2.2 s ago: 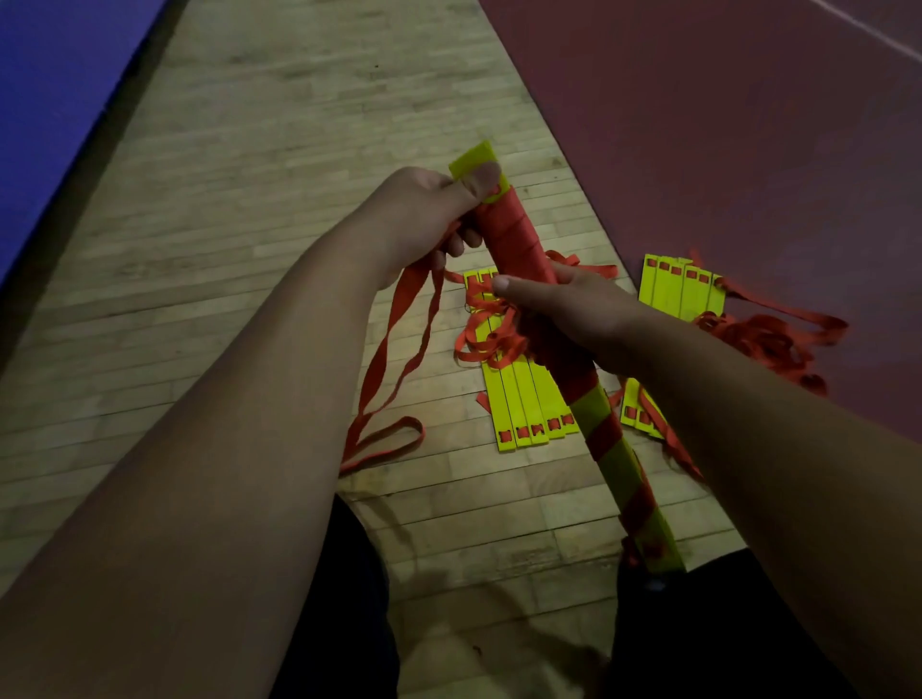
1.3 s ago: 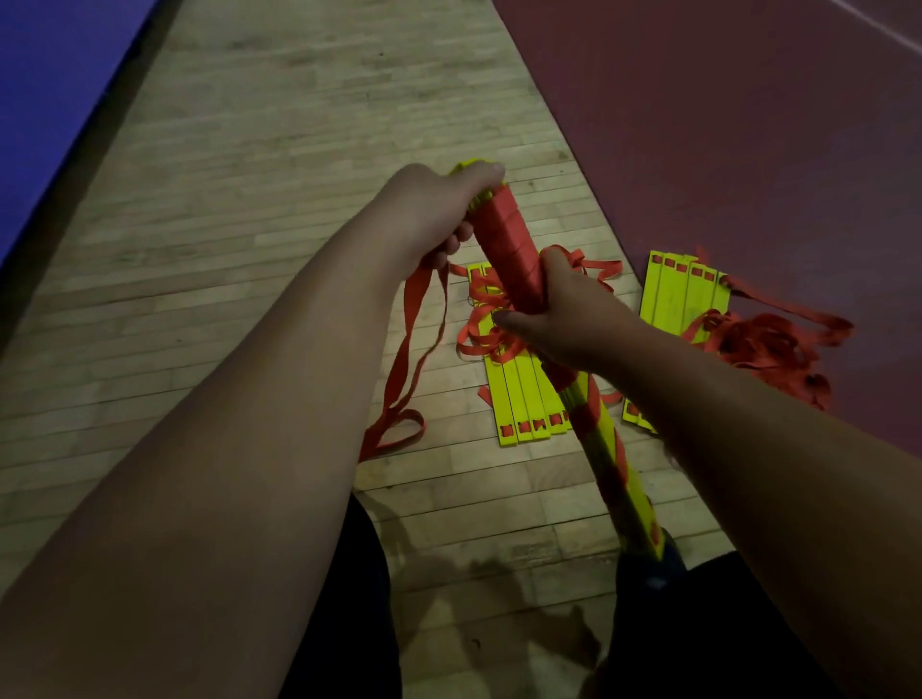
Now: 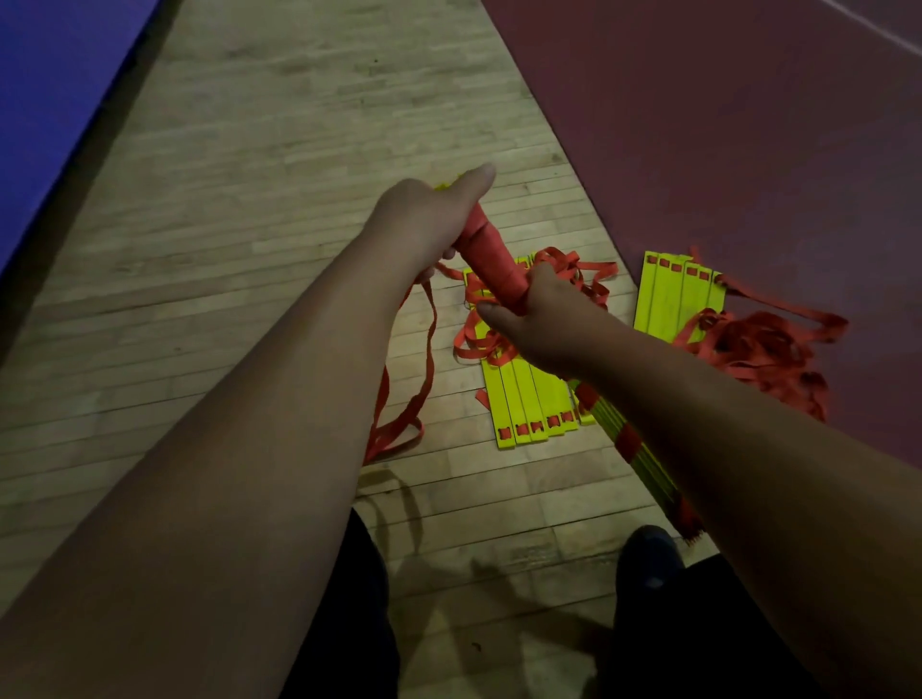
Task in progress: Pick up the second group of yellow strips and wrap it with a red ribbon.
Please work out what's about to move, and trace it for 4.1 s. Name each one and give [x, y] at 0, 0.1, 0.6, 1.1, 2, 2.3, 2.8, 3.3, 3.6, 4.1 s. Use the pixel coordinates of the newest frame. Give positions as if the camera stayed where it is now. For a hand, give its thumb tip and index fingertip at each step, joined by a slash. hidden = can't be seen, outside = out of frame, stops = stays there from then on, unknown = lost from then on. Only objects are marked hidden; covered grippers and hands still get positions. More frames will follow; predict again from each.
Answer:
bundle of yellow strips: [568, 363] [567, 362] [561, 380] [578, 365] [572, 364] [585, 372] [548, 351] [554, 355] [558, 361] [553, 344]
red ribbon: [429, 310] [431, 310] [411, 272] [408, 288] [390, 278] [410, 300] [438, 368] [432, 295] [424, 308] [455, 348]
left hand: [491, 165]/[458, 225] [478, 164]/[458, 216] [504, 128]/[471, 186] [495, 169]/[468, 224] [462, 109]/[452, 193] [456, 182]/[457, 234] [498, 214]/[478, 265] [463, 145]/[440, 188] [450, 181]/[464, 241] [510, 220]/[500, 271]
right hand: [478, 304]/[516, 294] [472, 294]/[510, 293] [483, 299]/[487, 319] [498, 297]/[521, 274] [495, 300]/[482, 317] [505, 320]/[520, 302] [508, 344]/[528, 262] [490, 294]/[476, 308] [500, 321]/[510, 309] [498, 321]/[525, 286]

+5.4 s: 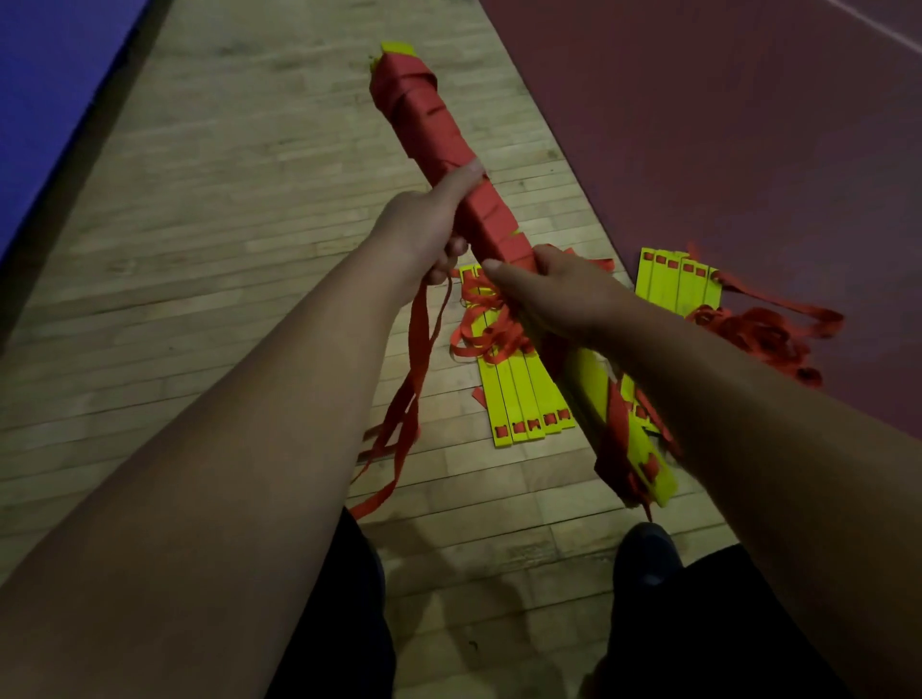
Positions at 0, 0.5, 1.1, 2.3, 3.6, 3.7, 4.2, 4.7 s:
bundle of yellow strips: [521, 285] [532, 273] [545, 302] [529, 267] [499, 255] [497, 257] [538, 308] [550, 335]
red ribbon: [419, 331] [436, 351] [441, 343] [442, 318] [424, 357] [431, 373] [447, 377] [444, 378]
left hand: [478, 165]/[475, 227] [490, 129]/[482, 213] [509, 193]/[505, 260] [474, 195]/[490, 249] [468, 173]/[486, 253] [483, 177]/[482, 252] [547, 227]/[530, 292] [565, 314]/[536, 335]
right hand: [488, 261]/[507, 283] [493, 271]/[486, 293] [513, 310]/[526, 300] [507, 306]/[535, 279] [502, 308]/[517, 290] [490, 311]/[511, 297] [550, 197]/[495, 250] [536, 248]/[534, 265]

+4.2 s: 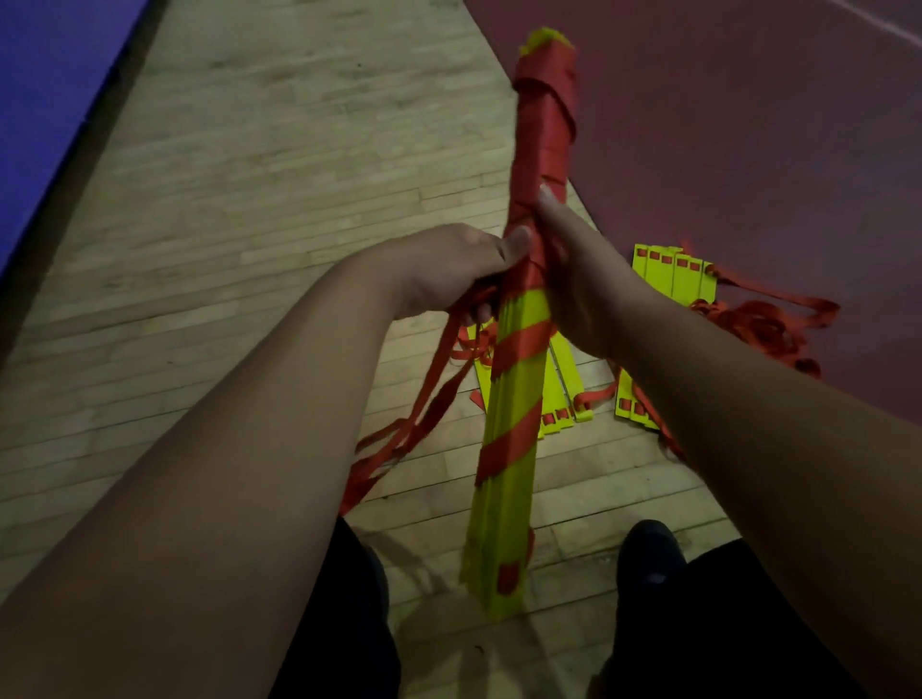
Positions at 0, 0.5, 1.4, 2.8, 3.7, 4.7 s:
bundle of yellow strips: [524, 310] [539, 336] [545, 329] [543, 349] [550, 341] [543, 311]
red ribbon: [436, 382] [435, 383] [441, 407] [442, 415] [436, 410] [429, 419]
left hand: [530, 229]/[516, 294] [553, 314]/[525, 336] [539, 328]/[524, 329] [580, 371]/[510, 364] [587, 358]/[519, 366] [569, 339]/[503, 333]
right hand: [531, 198]/[479, 254] [522, 250]/[522, 267] [546, 216]/[538, 216] [557, 240]/[566, 260] [564, 236]/[566, 254] [529, 225]/[541, 251]

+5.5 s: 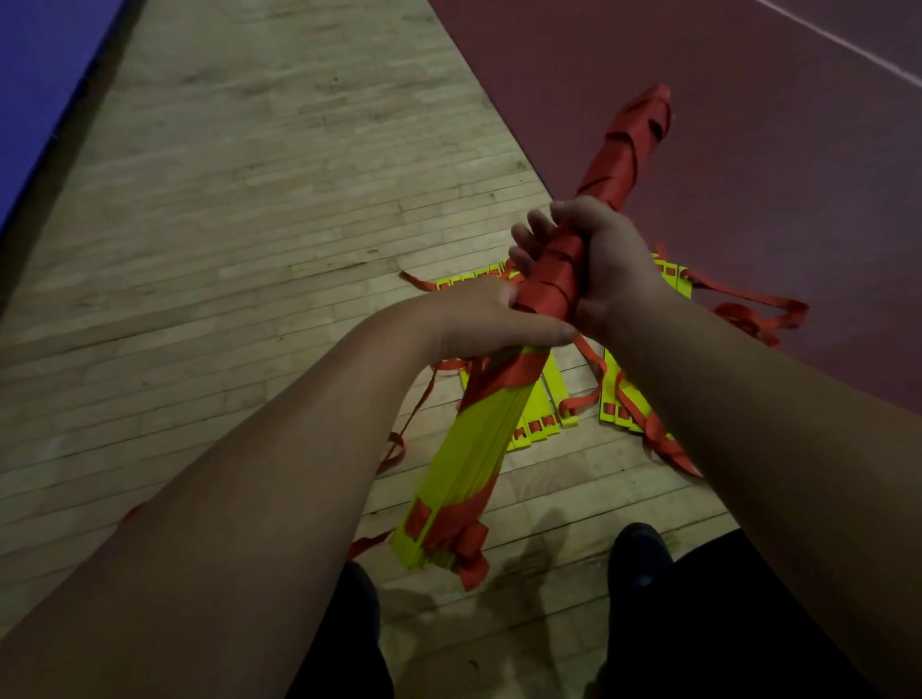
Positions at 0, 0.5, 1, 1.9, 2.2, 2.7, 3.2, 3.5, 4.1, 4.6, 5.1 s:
bundle of yellow strips: [534, 320] [513, 373] [527, 327] [514, 333] [540, 313] [539, 320] [517, 313] [544, 294] [542, 323] [556, 281] [546, 316]
red ribbon: [425, 395] [437, 426] [444, 402] [428, 403] [430, 407] [425, 415] [435, 408] [437, 407] [428, 432] [431, 441] [415, 425]
left hand: [574, 331]/[546, 334] [553, 352]/[494, 360] [564, 336]/[505, 346] [526, 365]/[479, 356] [550, 322]/[542, 328] [546, 344]/[499, 361] [530, 368]/[494, 360] [549, 343]/[549, 336] [550, 384]/[480, 377] [555, 316]/[552, 323] [538, 348]/[495, 369]
right hand: [545, 218]/[546, 221] [527, 278]/[519, 284] [527, 238]/[534, 247] [518, 283]/[534, 278] [542, 210]/[548, 229] [538, 258]/[542, 260] [504, 265]/[519, 269] [554, 193]/[548, 213] [543, 283]/[538, 274] [597, 166]/[556, 186] [528, 259]/[532, 261]

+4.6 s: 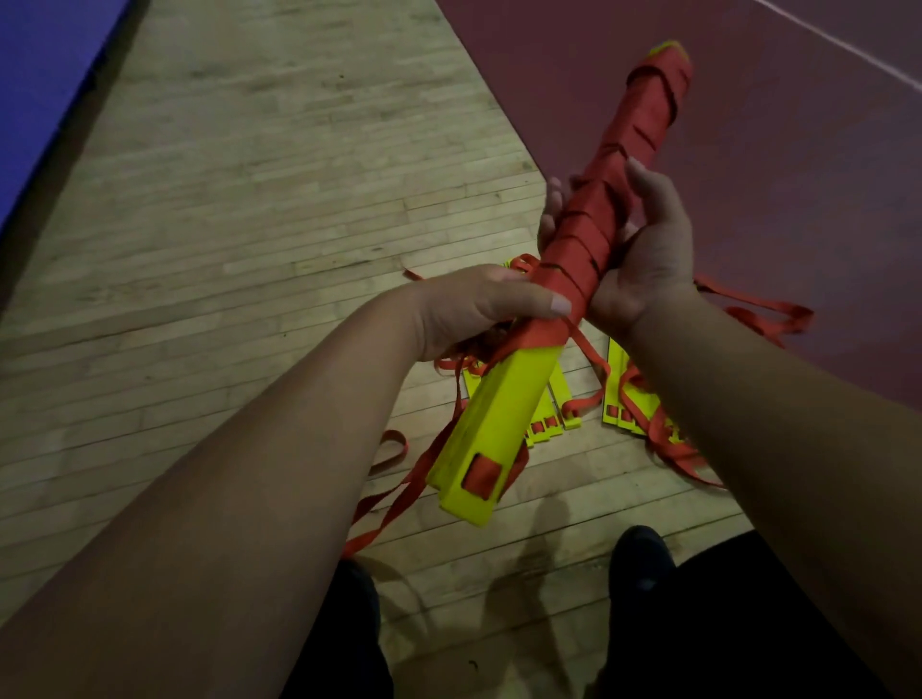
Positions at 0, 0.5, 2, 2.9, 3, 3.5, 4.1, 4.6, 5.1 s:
bundle of yellow strips: [568, 281] [555, 316] [545, 326] [567, 305] [566, 308] [563, 285] [569, 286] [564, 287] [573, 274]
red ribbon: [439, 440] [422, 423] [425, 425] [429, 416] [418, 416] [448, 418] [450, 416] [440, 417] [449, 416]
left hand: [566, 317]/[562, 324] [547, 349]/[504, 369] [564, 382]/[488, 383] [551, 350]/[512, 370] [558, 366]/[503, 384] [561, 359]/[537, 359] [573, 346]/[526, 356] [562, 364]/[518, 359] [565, 342]/[530, 361]
right hand: [611, 167]/[568, 187] [537, 259]/[541, 261] [536, 260]/[536, 267] [554, 238]/[558, 247] [544, 261]/[547, 266] [571, 205]/[557, 220] [554, 222]/[561, 239] [564, 220]/[557, 237] [571, 197]/[565, 223]

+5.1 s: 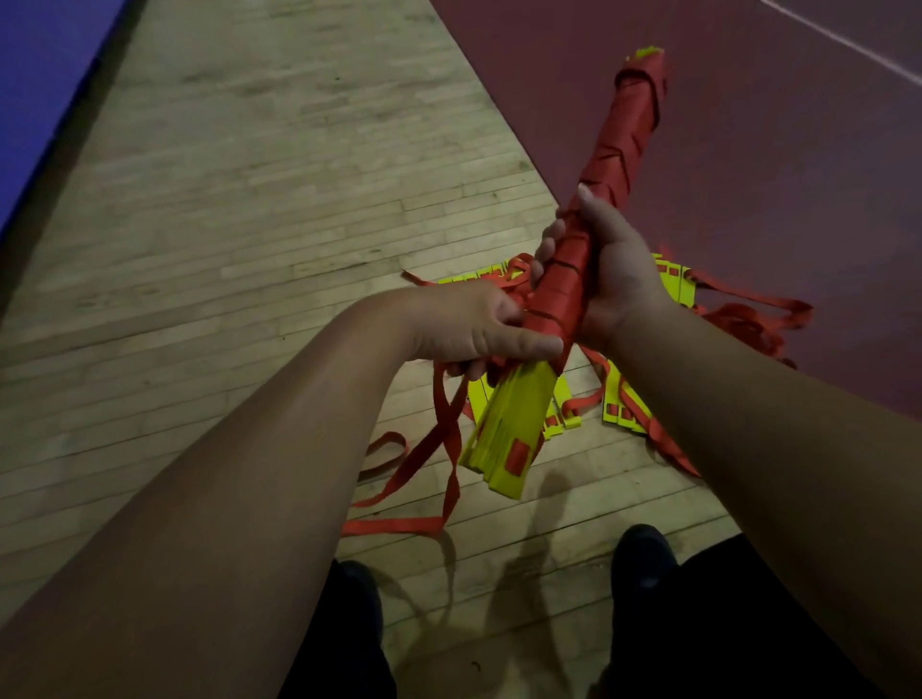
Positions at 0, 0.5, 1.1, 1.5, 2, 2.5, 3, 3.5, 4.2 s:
bundle of yellow strips: [569, 274] [551, 288] [590, 244] [583, 258] [574, 259] [589, 248] [581, 265] [608, 219] [586, 244]
red ribbon: [447, 418] [433, 471] [470, 422] [422, 414] [410, 470] [448, 429] [406, 467] [452, 430] [426, 420]
left hand: [562, 342]/[528, 361] [543, 394]/[470, 374] [594, 351]/[568, 363] [541, 361]/[499, 380] [545, 381]/[491, 366] [562, 338]/[554, 363] [574, 390]/[488, 384] [592, 331]/[572, 368] [569, 373]/[505, 370]
right hand: [567, 196]/[561, 222] [528, 267]/[537, 264] [597, 153]/[558, 175] [549, 217]/[554, 239] [563, 233]/[562, 250] [609, 160]/[575, 194] [572, 214]/[572, 247] [627, 141]/[587, 170] [554, 196]/[549, 236]

